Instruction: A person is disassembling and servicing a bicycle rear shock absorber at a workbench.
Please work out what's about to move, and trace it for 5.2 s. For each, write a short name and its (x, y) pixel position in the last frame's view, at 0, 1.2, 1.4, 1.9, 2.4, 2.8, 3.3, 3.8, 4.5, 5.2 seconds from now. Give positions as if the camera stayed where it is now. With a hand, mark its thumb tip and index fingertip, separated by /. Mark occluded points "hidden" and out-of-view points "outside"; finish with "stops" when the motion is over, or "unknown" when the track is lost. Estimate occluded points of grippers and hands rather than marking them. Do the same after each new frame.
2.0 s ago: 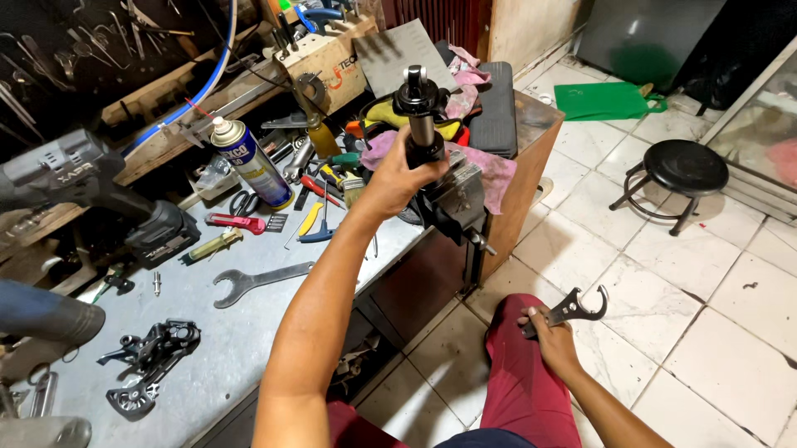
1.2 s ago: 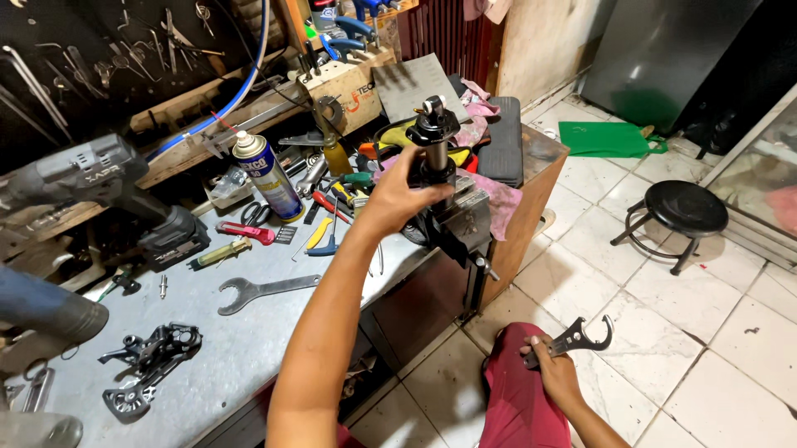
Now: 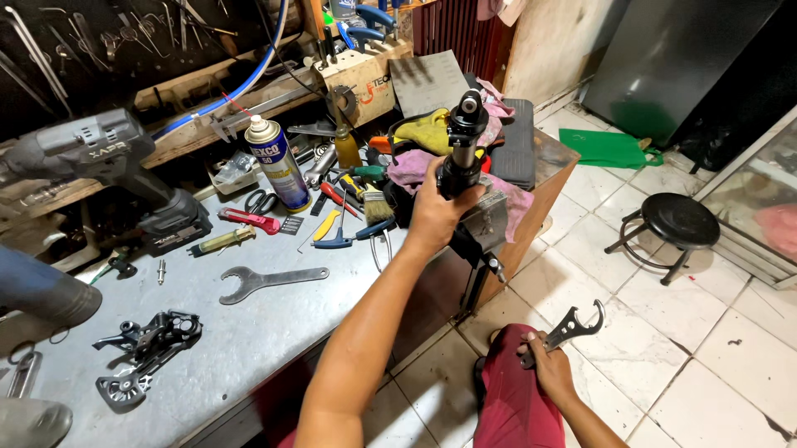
shiny flat spanner with holes: (564, 330) (564, 327) (564, 328) (548, 342) (417, 296) (334, 253) (329, 267) (330, 271) (326, 269) (329, 253)
left hand: (485, 188)/(463, 164) (484, 193)/(467, 165) (485, 185)/(460, 165) (448, 226)/(435, 191) (425, 300)/(410, 259) (343, 261)/(334, 235) (349, 253)/(332, 231) (349, 252)/(331, 232) (345, 244)/(326, 230) (350, 229)/(334, 212)
right hand: (532, 331)/(520, 338) (532, 332)/(520, 340) (532, 332)/(519, 340) (524, 343)/(515, 353) (417, 354)/(422, 352) (464, 290)/(461, 281) (444, 160)/(462, 150) (430, 182)/(441, 145) (425, 180)/(432, 152) (435, 180)/(448, 160)

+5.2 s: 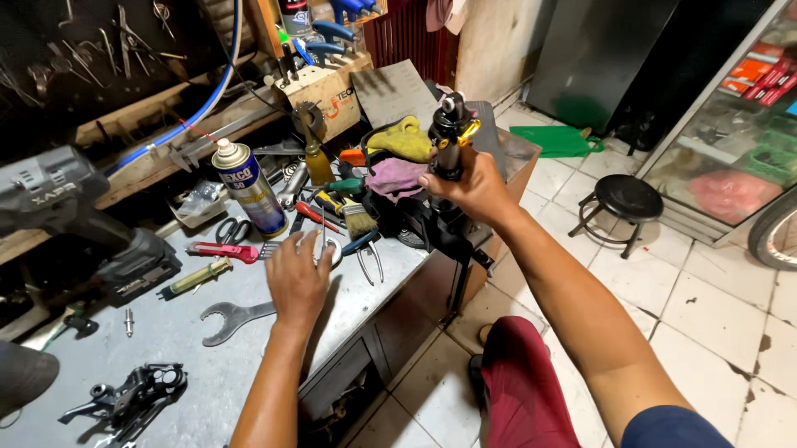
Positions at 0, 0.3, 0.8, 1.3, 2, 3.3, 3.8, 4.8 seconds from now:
black rear shock absorber: (447, 154) (455, 158) (445, 161) (436, 162) (435, 159) (314, 297) (328, 295) (327, 297)
shiny flat spanner with holes: (311, 276) (292, 298) stops
chrome vise handle: (477, 264) (477, 264) (470, 274) (464, 279) (464, 275) (459, 289) stops
left hand: (334, 248)/(315, 233) (446, 208)/(421, 166) (474, 184)/(443, 162) (462, 182)/(431, 169) (466, 189)/(440, 167) (298, 308)/(303, 282) (306, 306)/(317, 282) (307, 305)/(324, 285)
right hand: (418, 187)/(428, 166) (506, 199)/(506, 182) (487, 266)/(470, 269) (482, 267)/(464, 274) (475, 264)/(479, 280) (344, 293)/(337, 292) (350, 294)/(342, 302) (350, 297)/(344, 307)

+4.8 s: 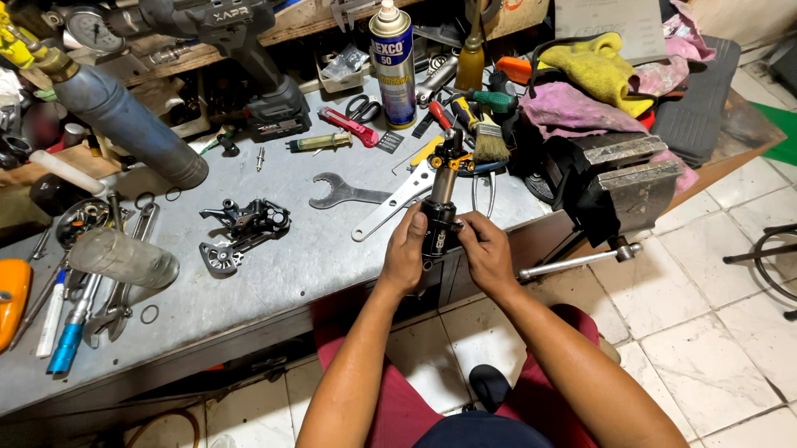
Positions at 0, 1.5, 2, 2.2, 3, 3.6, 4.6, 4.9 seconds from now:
black rear shock absorber: (440, 209) (436, 210) (438, 209) (442, 221) (427, 239) (418, 233) (403, 209) (370, 201)
left hand: (419, 208)/(440, 195) (426, 212)/(436, 203) (422, 214)/(436, 194) (425, 223)/(443, 199) (416, 251)/(418, 207) (390, 210)/(413, 247) (397, 220)/(395, 176) (367, 207)/(362, 166)
right hand: (461, 218)/(450, 225) (460, 220)/(453, 234) (457, 226)/(455, 219) (458, 239)/(470, 204) (445, 263)/(443, 226) (421, 256)/(422, 212) (410, 222)/(419, 185) (388, 209)/(390, 181)

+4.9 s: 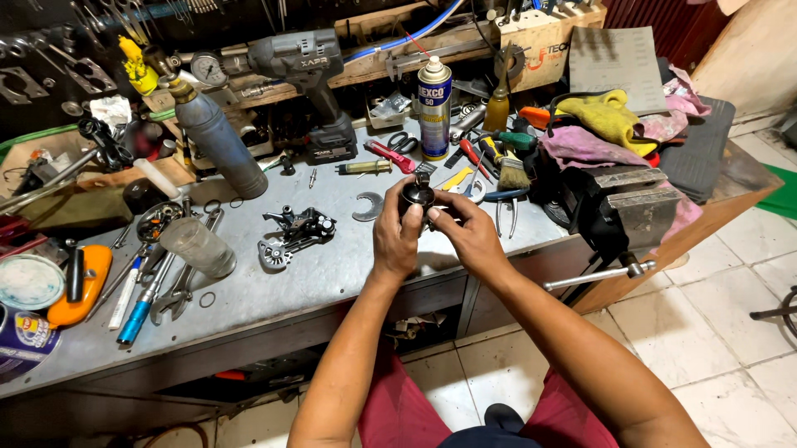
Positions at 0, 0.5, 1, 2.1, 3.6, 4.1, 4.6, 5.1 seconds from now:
black rear shock absorber: (416, 203) (404, 213) (396, 212) (392, 211) stops
left hand: (415, 203)/(410, 175) (414, 224)/(402, 190) (400, 217)/(391, 194) (397, 217)/(391, 191) (401, 223)/(387, 198) (388, 209)/(386, 194) (401, 224)/(388, 194) (402, 226)/(390, 199)
right hand: (430, 210)/(432, 190) (420, 217)/(421, 201) (413, 215)/(412, 201) (407, 219)/(407, 197) (404, 216)/(399, 202) (408, 206)/(399, 194) (410, 216)/(409, 201) (412, 221)/(405, 204)

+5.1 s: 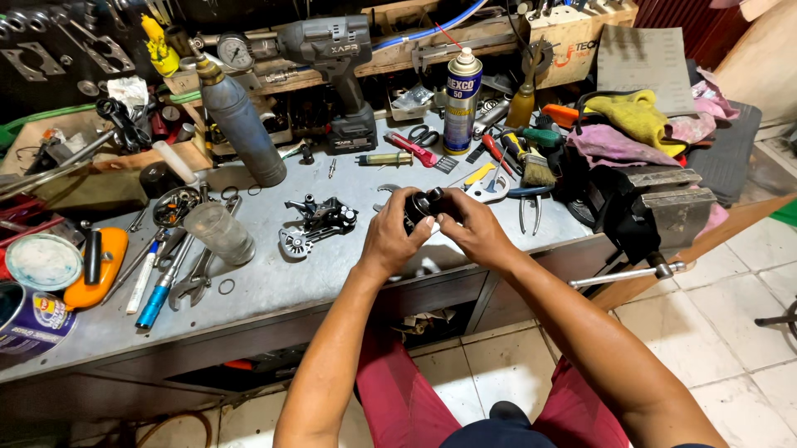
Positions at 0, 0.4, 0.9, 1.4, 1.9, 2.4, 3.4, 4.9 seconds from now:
black rear shock absorber: (420, 209) (414, 212) (398, 217) (403, 219) (370, 254) (369, 264) (359, 262) (362, 228)
black rear derailleur: (316, 223) (316, 223) (316, 223) (316, 223) (316, 223) (298, 215) (266, 182) (284, 192)
left hand: (432, 220)/(418, 192) (424, 219)/(415, 190) (407, 203)/(401, 187) (418, 209)/(406, 200) (401, 253)/(386, 231) (406, 263)/(389, 258) (396, 258)/(382, 250) (364, 198)/(361, 194)
right hand: (441, 215)/(433, 198) (440, 212)/(431, 204) (426, 215)/(420, 197) (425, 212)/(427, 206) (406, 201)/(408, 195) (313, 215)/(315, 195) (290, 188)/(289, 169) (404, 193)/(404, 186)

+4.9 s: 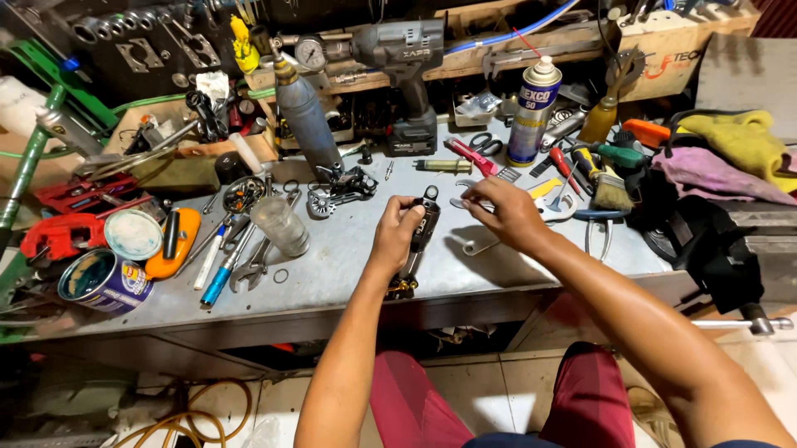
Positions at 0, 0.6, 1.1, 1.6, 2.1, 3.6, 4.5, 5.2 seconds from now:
black rear shock absorber: (418, 236) (443, 232) (448, 232) (438, 235) (438, 251) (410, 224) (416, 228) (427, 232)
red-handled screwdriver: (562, 164) (562, 164) (562, 164) (562, 164) (562, 164) (556, 157) (549, 196) (465, 253)
left hand: (424, 207)/(420, 201) (454, 219)/(442, 211) (459, 222)/(446, 212) (441, 218)/(429, 212) (426, 214)/(442, 216) (423, 224)/(406, 197) (432, 231)/(412, 201) (440, 236)/(422, 203)
right hand: (466, 205)/(466, 198) (462, 219)/(466, 211) (467, 223)/(468, 212) (465, 220)/(465, 212) (474, 226)/(468, 220) (555, 167)/(571, 160) (552, 171)/(551, 171) (461, 245)/(448, 232)

